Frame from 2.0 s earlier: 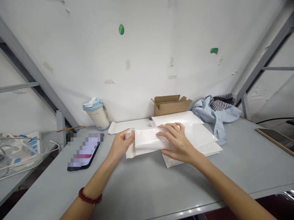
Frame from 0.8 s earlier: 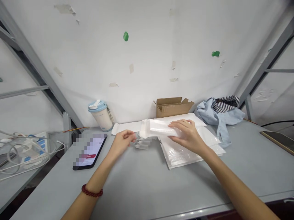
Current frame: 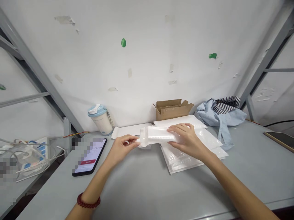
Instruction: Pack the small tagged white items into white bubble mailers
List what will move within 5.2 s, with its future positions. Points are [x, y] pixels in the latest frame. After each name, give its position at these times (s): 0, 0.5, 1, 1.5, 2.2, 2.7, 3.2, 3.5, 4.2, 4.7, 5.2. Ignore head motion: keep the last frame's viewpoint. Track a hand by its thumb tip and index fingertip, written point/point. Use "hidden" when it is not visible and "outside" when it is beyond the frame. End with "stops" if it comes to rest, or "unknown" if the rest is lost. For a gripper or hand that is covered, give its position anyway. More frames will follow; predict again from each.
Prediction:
white bubble mailer: [164, 135] [166, 130] [168, 129] [160, 135] [161, 138] [162, 135] [168, 133] [176, 138] [159, 143] [159, 139] [159, 139]
small tagged white item: [145, 147] [145, 147] [145, 147] [132, 133] hidden hidden hidden hidden hidden hidden hidden
left hand: [140, 143]/[140, 141] [135, 141]/[136, 140] [137, 146]/[137, 145] [128, 131]/[127, 130] [141, 141]/[141, 140] [130, 135]/[134, 135] [140, 147]/[141, 147] [140, 147]/[140, 151] [146, 148]/[150, 150] [143, 144]/[147, 142] [143, 143]/[142, 142]
right hand: [170, 140]/[168, 133] [172, 135]/[170, 129] [172, 133]/[172, 128] [167, 141]/[165, 134] [166, 143]/[163, 136] [168, 139]/[166, 133] [175, 138]/[173, 128] [182, 141]/[178, 129] [165, 145]/[162, 138] [164, 144]/[163, 135] [166, 143]/[164, 134]

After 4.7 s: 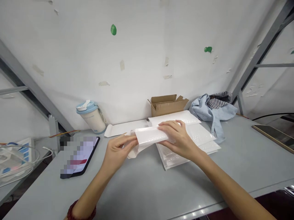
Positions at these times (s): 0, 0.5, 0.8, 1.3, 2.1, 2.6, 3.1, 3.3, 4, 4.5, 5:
white bubble mailer: [154, 135] [153, 135] [151, 140] [163, 142] [173, 140] [179, 145] [192, 129] [189, 136] [191, 135] [200, 162] [200, 162]
white bubble mailer: [127, 128] [127, 128] [127, 128] [127, 128] [127, 128] [127, 128] [127, 128] [127, 128] [128, 125] [138, 127] [145, 128]
left hand: [137, 141]/[141, 139] [137, 140]/[136, 139] [138, 142]/[137, 137] [146, 142]/[146, 142] [143, 146]/[150, 142] [140, 145]/[148, 142] [165, 142]/[161, 153] [170, 140]/[167, 151] [124, 130]/[128, 130] [134, 139]/[143, 131] [124, 131]/[127, 128]
right hand: [159, 140]/[157, 130] [160, 139]/[158, 130] [159, 142]/[156, 134] [154, 145]/[145, 139] [157, 153]/[149, 149] [161, 161]/[150, 155] [166, 136]/[166, 140] [170, 126]/[174, 134] [165, 134]/[170, 134] [162, 137]/[155, 127] [171, 133]/[158, 125]

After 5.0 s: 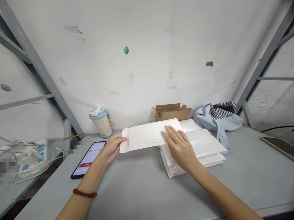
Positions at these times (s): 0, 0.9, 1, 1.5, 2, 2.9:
white bubble mailer: [151, 135] [130, 199] [135, 198] [157, 199] [162, 190] [165, 187]
left hand: [130, 137]/[133, 134] [124, 172]/[123, 172] [129, 171]/[128, 172] [141, 166]/[140, 165] [147, 150]/[141, 152] [143, 162]/[145, 162]
right hand: [174, 141]/[163, 132] outside/[133, 178] [138, 219]/[135, 173] [142, 188]/[144, 153] [153, 154]/[135, 177] [149, 184]/[145, 156]

